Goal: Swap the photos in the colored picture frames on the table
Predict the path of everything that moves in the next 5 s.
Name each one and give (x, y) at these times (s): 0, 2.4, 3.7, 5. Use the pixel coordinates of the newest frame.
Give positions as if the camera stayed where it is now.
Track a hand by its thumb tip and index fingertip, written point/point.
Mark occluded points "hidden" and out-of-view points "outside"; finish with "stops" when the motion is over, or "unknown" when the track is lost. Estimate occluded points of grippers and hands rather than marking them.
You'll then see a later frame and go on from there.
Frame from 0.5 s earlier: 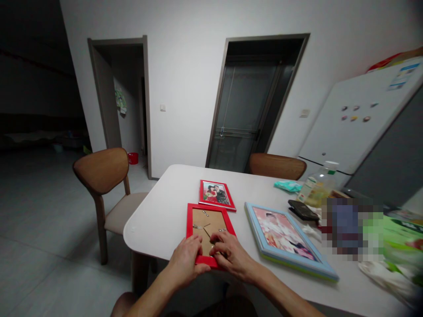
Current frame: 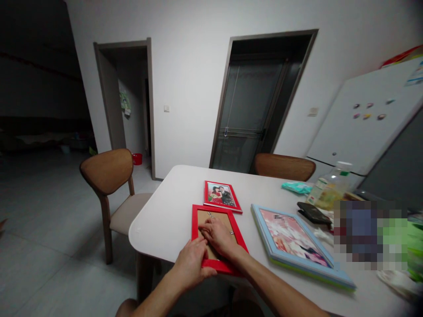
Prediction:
red picture frame with purple wedding photo: (217, 238) (298, 229) (297, 236) (297, 236)
red picture frame with red-dress couple photo: (221, 195) (221, 195) (219, 229) (207, 236)
photo of couple in red dress and dark suit: (221, 195) (221, 195) (219, 227) hidden
right hand: (203, 229)/(200, 232) (316, 226)/(308, 221) (237, 251)/(222, 243) (214, 253)/(207, 241)

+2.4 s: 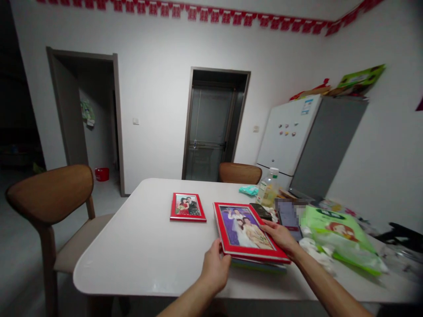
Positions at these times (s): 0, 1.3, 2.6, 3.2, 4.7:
red picture frame with red-dress couple photo: (188, 207) (183, 244) (171, 255) stops
photo of couple in red dress and dark suit: (188, 206) (183, 242) hidden hidden hidden
right hand: (257, 225)/(253, 221) (196, 265)/(182, 259) (175, 273)/(169, 261) (163, 273)/(159, 271) (187, 245)/(180, 241)

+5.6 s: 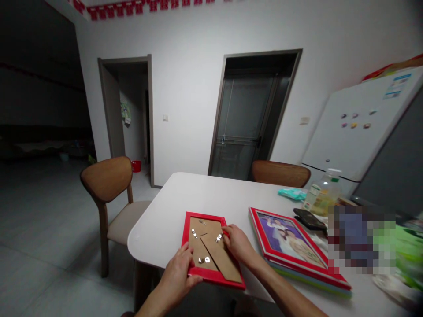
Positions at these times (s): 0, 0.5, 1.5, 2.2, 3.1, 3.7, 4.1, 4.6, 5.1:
red picture frame with red-dress couple photo: (210, 247) (212, 246) (217, 245) (216, 249) (218, 250) (218, 250) (218, 250) (218, 250) (216, 247)
brown frame backing board: (209, 245) (210, 242) (166, 238) (163, 235) stops
photo of couple in red dress and dark suit: hidden hidden (215, 242) (183, 232) (186, 238) (212, 236) (219, 244) (216, 240) (215, 243)
left hand: (200, 278)/(199, 256) (201, 278)/(199, 251) (155, 234)/(156, 224) (172, 233)/(171, 222) (180, 265)/(191, 242) (195, 242)/(192, 226) (203, 268)/(206, 247) (201, 272)/(207, 250) (204, 273)/(210, 256)
right hand: (224, 235)/(220, 236) (219, 253)/(215, 235) (234, 240)/(232, 227) (236, 242)/(234, 228) (199, 235)/(199, 221) (227, 238)/(220, 225) (232, 239)/(224, 229) (230, 235)/(222, 227) (227, 237)/(226, 234)

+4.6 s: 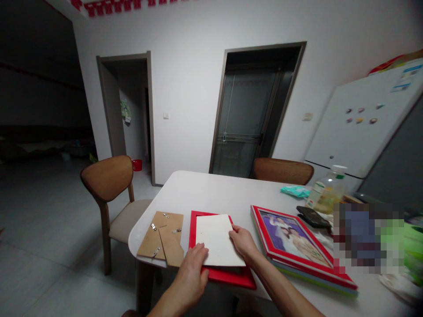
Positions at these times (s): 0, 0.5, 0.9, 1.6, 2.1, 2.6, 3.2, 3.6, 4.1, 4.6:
brown frame backing board: (163, 237) (163, 237) (163, 237) (204, 243) (213, 244) stops
left hand: (202, 272)/(208, 250) (205, 273)/(211, 256) (152, 265)/(157, 242) (197, 265)/(199, 243) (212, 276)/(210, 259) (209, 280)/(207, 260) (206, 281)/(204, 252) (206, 282)/(206, 256) (206, 283)/(204, 251) (204, 295)/(201, 253)
right hand: (231, 234)/(223, 226) (228, 236)/(227, 233) (189, 243)/(189, 233) (227, 258)/(217, 240) (229, 262)/(221, 250) (217, 273)/(212, 274) (227, 241)/(225, 245) (210, 237)/(205, 235) (200, 235)/(197, 238) (206, 219)/(209, 222)

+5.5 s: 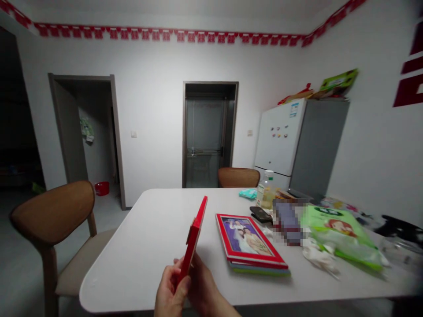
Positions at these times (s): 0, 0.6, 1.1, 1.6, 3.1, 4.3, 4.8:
red picture frame with purple wedding photo: (247, 238) (247, 238) (236, 259) (186, 235) hidden (181, 217) (181, 217)
red picture frame with red-dress couple photo: (194, 238) (244, 230) (231, 233) (185, 217) (180, 230) (190, 291) (192, 282)
brown frame backing board: (190, 235) hidden hidden hidden hidden (191, 287) (191, 278)
photo of couple in red dress and dark suit: hidden (243, 228) (231, 231) (185, 215) (182, 226) stops
stacked light blue and green picture frames: (258, 268) (258, 268) (236, 264) (187, 239) (173, 238) stops
left hand: (188, 270)/(185, 273) (233, 243)/(229, 236) unknown
right hand: (192, 249)/(179, 257) (255, 227)/(252, 227) (246, 238)/(241, 237) (197, 221)/(193, 219) (182, 189)/(181, 209) (212, 264)/(204, 251) (208, 255)/(203, 248)

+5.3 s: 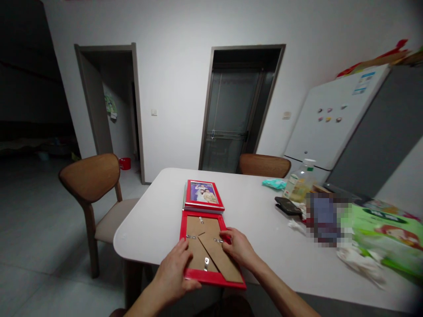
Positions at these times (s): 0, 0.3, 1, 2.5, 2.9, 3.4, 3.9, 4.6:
brown frame backing board: (208, 245) (207, 244) (206, 243) (205, 243) (196, 238) (196, 242) (166, 237) (151, 239)
photo of couple in red dress and dark suit: (206, 203) (206, 203) (206, 203) (206, 203) (206, 203) (206, 203) (205, 242) (204, 245)
left hand: (198, 294)/(194, 257) (197, 292)/(193, 268) (197, 293)/(193, 266) (198, 290)/(194, 250) (185, 240)/(181, 223) (186, 235)/(186, 235) (157, 231)/(157, 235) (208, 288)/(203, 252)
right hand: (225, 242)/(218, 236) (223, 236)/(218, 234) (191, 230)/(190, 232) (211, 248)/(204, 231) (200, 240)/(196, 225) (217, 233)/(211, 229) (215, 251)/(216, 257) (214, 250)/(213, 248)

